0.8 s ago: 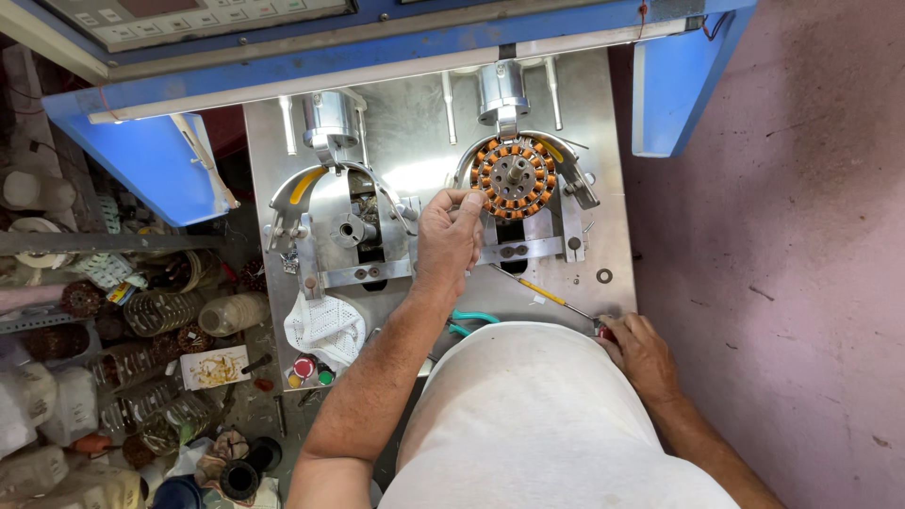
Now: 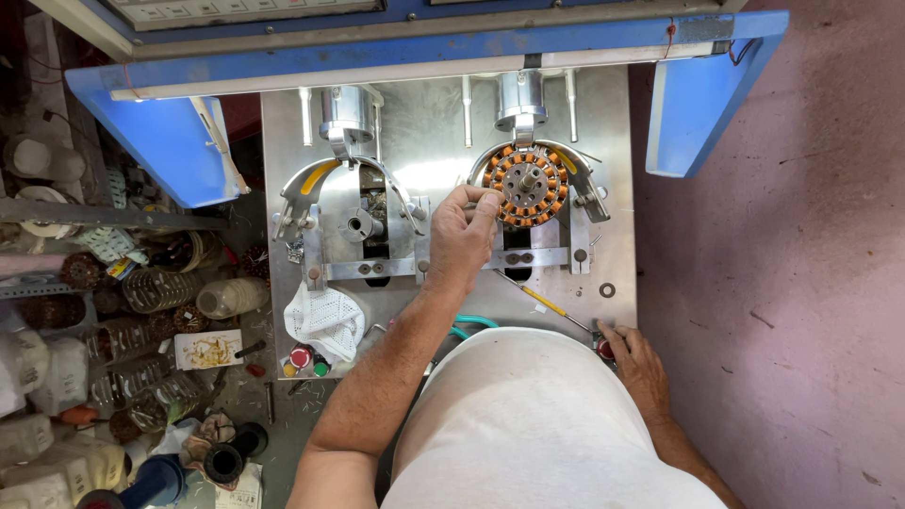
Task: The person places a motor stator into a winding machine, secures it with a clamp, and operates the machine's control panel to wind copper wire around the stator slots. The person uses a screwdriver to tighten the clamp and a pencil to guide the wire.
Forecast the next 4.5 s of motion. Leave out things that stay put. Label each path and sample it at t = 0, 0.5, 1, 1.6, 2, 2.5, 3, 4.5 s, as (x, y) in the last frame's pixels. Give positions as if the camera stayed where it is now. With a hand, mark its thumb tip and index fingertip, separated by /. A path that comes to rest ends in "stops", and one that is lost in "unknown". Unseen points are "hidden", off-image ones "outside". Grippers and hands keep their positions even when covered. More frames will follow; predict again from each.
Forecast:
thin copper wire: (499, 195) (520, 198) (531, 215) (551, 247) (545, 250) (543, 252) (544, 256) (552, 170)
left hand: (497, 195)/(499, 202) (510, 201)/(513, 208) (532, 226)/(525, 229) (553, 265)/(545, 269) (546, 270)/(537, 273) (543, 273)/(537, 274) (545, 276)/(537, 279) (553, 288)/(541, 290)
right hand: (590, 363)/(601, 320) (594, 364)/(596, 325) (599, 362)/(592, 325) (588, 331)/(592, 313) (581, 323)/(586, 308) (577, 328)/(581, 315) (581, 333)/(585, 321) (558, 166)/(558, 175)

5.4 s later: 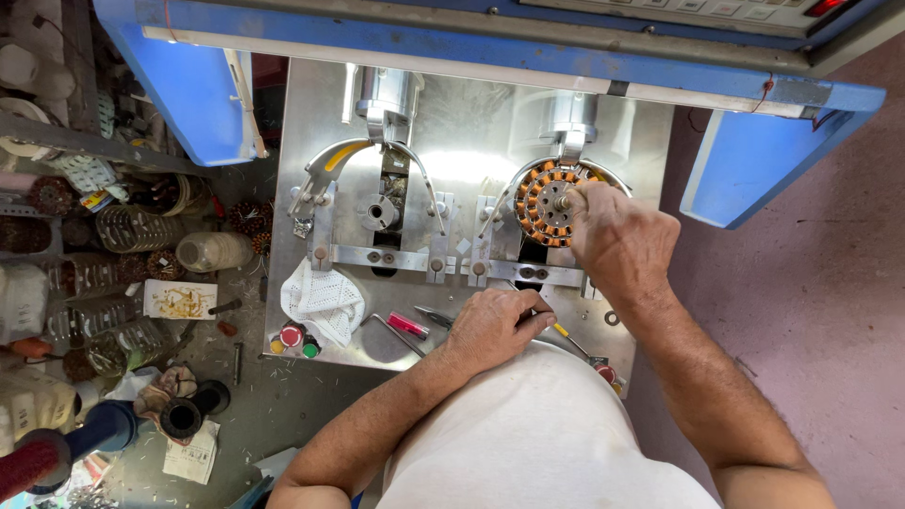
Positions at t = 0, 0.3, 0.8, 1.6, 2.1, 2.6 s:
thin copper wire: (566, 195) (561, 218) (559, 196) hidden hidden hidden
left hand: (552, 321)/(544, 318) (550, 319)/(542, 316) (549, 316)/(541, 314) (533, 323)/(526, 320) (497, 379)/(489, 375) (482, 404)/(474, 397)
right hand: (569, 196)/(586, 206) (563, 224)/(572, 224) (558, 199)/(579, 213) (625, 285)/(633, 284) (572, 365)/(575, 358) (603, 290)/(613, 283)

